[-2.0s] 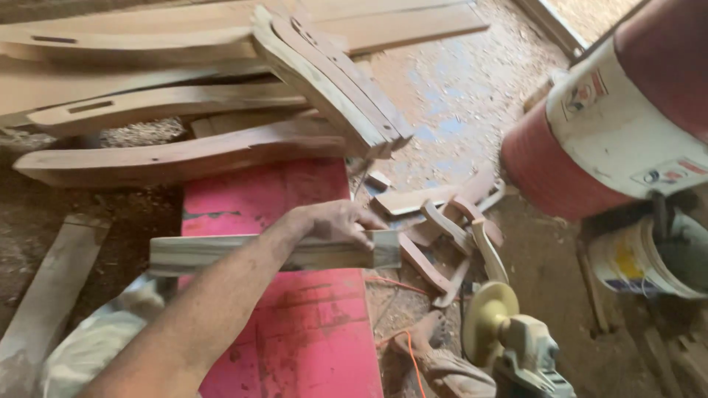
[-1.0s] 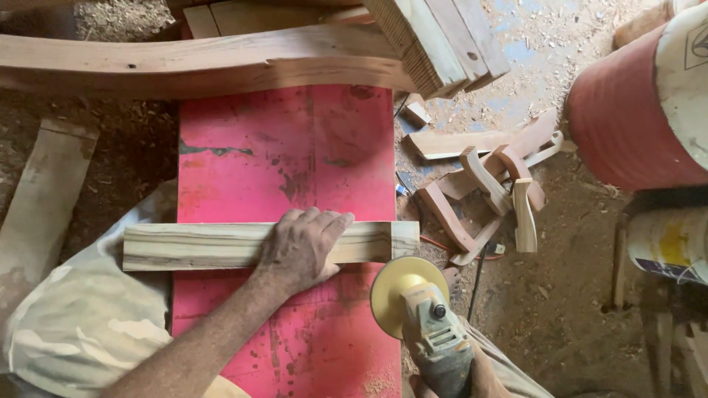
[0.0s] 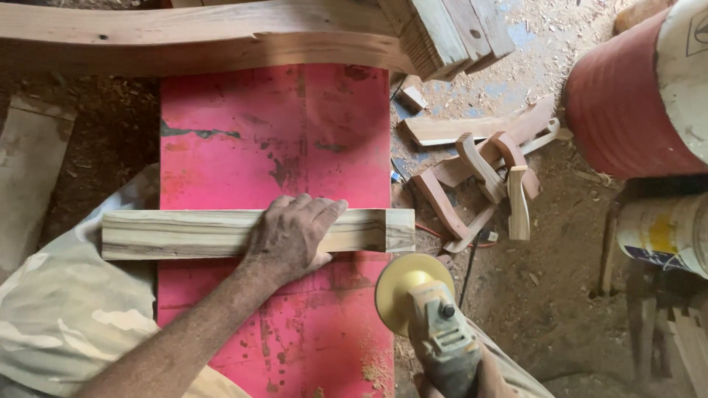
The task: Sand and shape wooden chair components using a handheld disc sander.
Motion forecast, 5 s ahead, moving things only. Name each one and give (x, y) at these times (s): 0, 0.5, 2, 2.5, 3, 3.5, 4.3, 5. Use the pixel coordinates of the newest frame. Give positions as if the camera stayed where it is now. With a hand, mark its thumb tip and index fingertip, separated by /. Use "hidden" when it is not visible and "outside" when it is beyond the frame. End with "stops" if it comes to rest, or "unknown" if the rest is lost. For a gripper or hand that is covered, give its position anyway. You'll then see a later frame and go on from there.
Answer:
pale curved wooden chair piece: (259, 233) (259, 236) (259, 224) (252, 193) (286, 211) (323, 201) (348, 200) (340, 196)
handheld disc sander with yellow pad: (440, 329) (435, 285) hidden (514, 351) (505, 364) (504, 371) (459, 360) (449, 350)
left hand: (328, 261)/(339, 204) (328, 262)/(339, 205) (328, 252)/(339, 195) (324, 230)/(331, 185) (332, 259)/(365, 194) (353, 240)/(378, 213) (387, 239)/(394, 213) (379, 238)/(387, 212)
right hand: (423, 369)/(457, 324) (417, 328)/(461, 284) unknown

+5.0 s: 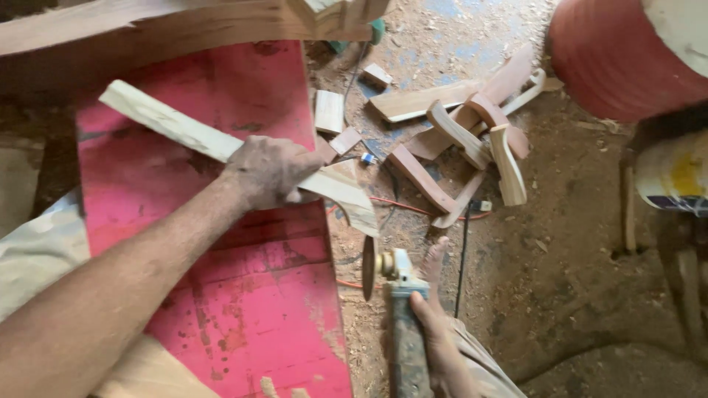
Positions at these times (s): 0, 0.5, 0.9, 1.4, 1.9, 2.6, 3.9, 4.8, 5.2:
handheld disc sander with yellow pad: (405, 304) (417, 306) (414, 295) (418, 300) (441, 310) (435, 307) (455, 244) (429, 302) (454, 251)
left hand: (304, 195)/(304, 167) (309, 190)/(309, 161) (299, 188)/(312, 157) (297, 189)/(307, 164) (304, 194)/(308, 166) (281, 178)/(281, 169) (275, 179)/(274, 173) (276, 185)/(277, 174) (277, 190)/(279, 178)
right hand: (417, 295)/(396, 294) (434, 302)/(407, 299) (428, 290)/(398, 299) (432, 293)/(405, 296) (456, 305)/(426, 306) (450, 303)/(419, 309) (460, 234)/(439, 254) (445, 301)/(417, 303) (456, 239)/(439, 260)

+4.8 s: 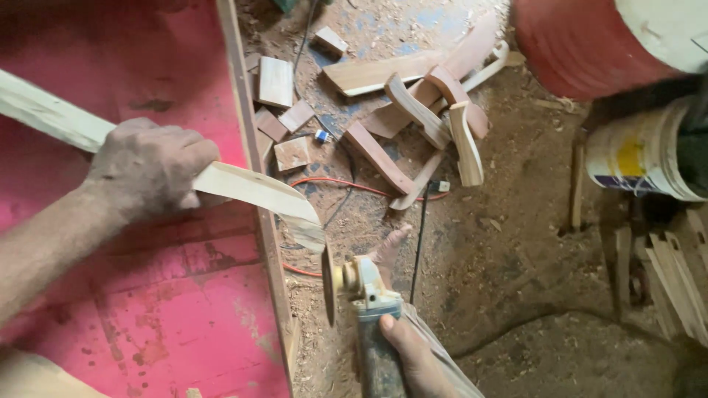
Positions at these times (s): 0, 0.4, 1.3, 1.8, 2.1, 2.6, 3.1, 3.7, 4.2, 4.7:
pale curved wooden chair piece: (146, 157) (145, 157) (145, 154) (158, 155) (154, 155) (162, 153) (161, 155) (164, 155) (155, 151) (156, 150)
handheld disc sander with yellow pad: (376, 315) (407, 256) (379, 298) (377, 325) (386, 295) (393, 195) (388, 276) (372, 326) (389, 289) (388, 194)
left hand: (195, 179)/(192, 166) (194, 185)/(194, 171) (194, 182)/(193, 164) (193, 185)/(201, 162) (195, 187)/(206, 160) (200, 191)/(212, 161) (199, 189)/(213, 160) (198, 186)/(209, 161) stops
right hand: (392, 317)/(365, 314) (408, 244)/(392, 264) (389, 292)/(366, 312) (392, 331)/(364, 331) (394, 292)/(371, 304) (372, 177)/(366, 197) (391, 272)/(373, 289) (393, 329)/(366, 328) (399, 283)/(375, 283) (370, 180)/(363, 199)

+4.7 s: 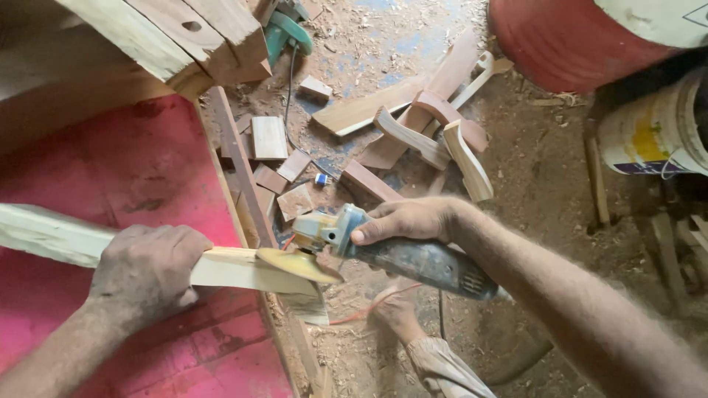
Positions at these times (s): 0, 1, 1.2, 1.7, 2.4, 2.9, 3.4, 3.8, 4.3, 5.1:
pale curved wooden chair piece: (153, 254) (161, 252) (157, 256) (143, 269) (155, 257) (160, 256) (157, 261) (156, 256) (134, 279) (122, 310)
handheld disc sander with yellow pad: (382, 245) (397, 373) (407, 350) (375, 253) (390, 374) (394, 363) (385, 254) (401, 331) (415, 397) (387, 348)
left hand: (198, 272)/(201, 248) (207, 268)/(205, 250) (204, 275)/(203, 252) (182, 278)/(179, 269) (199, 269)/(198, 253) (199, 271)/(203, 252) (195, 275)/(197, 256) (200, 276)/(201, 252) (201, 298)/(193, 265) (118, 351)/(99, 274)
right hand: (360, 240)/(360, 252) (406, 363)/(384, 353) (416, 346)/(396, 346) (354, 244)/(361, 249) (404, 393)/(388, 366) (409, 371)/(379, 353) (367, 247)/(366, 256) (409, 330)/(389, 345) outside/(407, 393) (382, 374)/(381, 350)

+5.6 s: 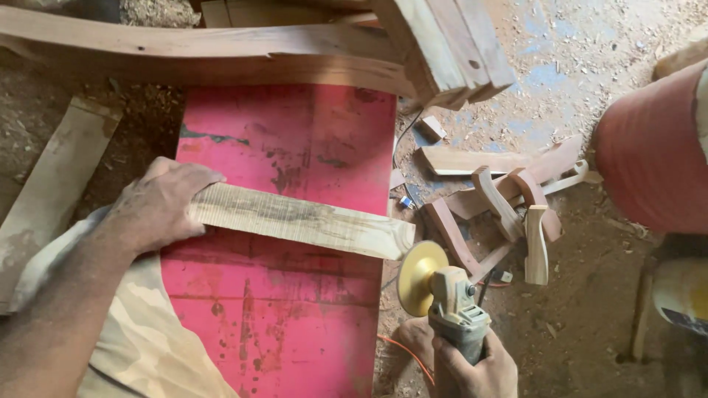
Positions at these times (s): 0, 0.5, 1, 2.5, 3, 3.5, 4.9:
pale curved wooden chair piece: (282, 218) (279, 219) (271, 215) (262, 212) (275, 211) (278, 213) (301, 198)
handheld disc sander with yellow pad: (454, 307) (418, 283) (335, 257) (288, 234) (367, 241) (461, 271) (452, 302)
left hand: (201, 231)/(217, 177) (191, 224)/(218, 178) (188, 214)/(218, 180) (183, 219)/(217, 175) (187, 220)/(221, 171) (189, 223)/(223, 174) (208, 214)/(190, 177)
right hand: (440, 343)/(455, 319) (403, 326)/(445, 284) (322, 306)/(367, 248) (282, 281)/(329, 248) (349, 280)/(393, 251) (446, 302)/(474, 297) (458, 329)/(449, 320)

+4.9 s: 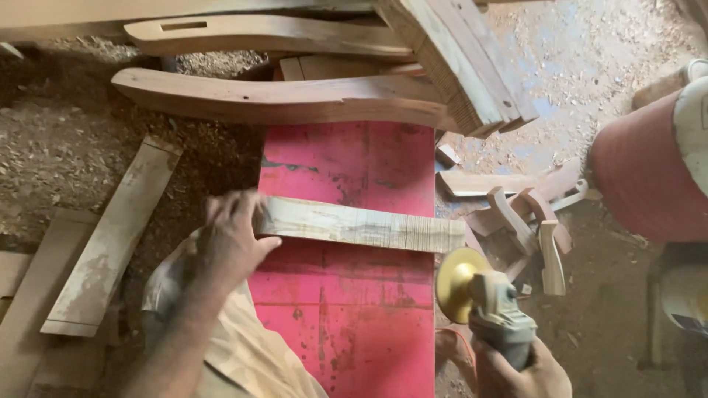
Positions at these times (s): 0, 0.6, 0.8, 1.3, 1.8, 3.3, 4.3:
pale curved wooden chair piece: (360, 227) (336, 243) (331, 245) (331, 243) (359, 249) (344, 249) (351, 247)
handheld disc sander with yellow pad: (494, 313) (355, 265) (395, 267) (451, 266) (442, 268) (422, 255) (480, 281)
left hand: (281, 243)/(265, 212) (239, 266)/(250, 225) (245, 271)/(251, 223) (254, 266)/(250, 223) (264, 282)/(273, 239) (265, 282)/(270, 233) (267, 271)/(272, 230)
right hand: (504, 336)/(493, 330) (348, 305)/(374, 270) (383, 297)/(408, 278) (437, 294)/(470, 291) (432, 293)/(453, 294) (417, 291)/(451, 285) (468, 311)/(500, 312)

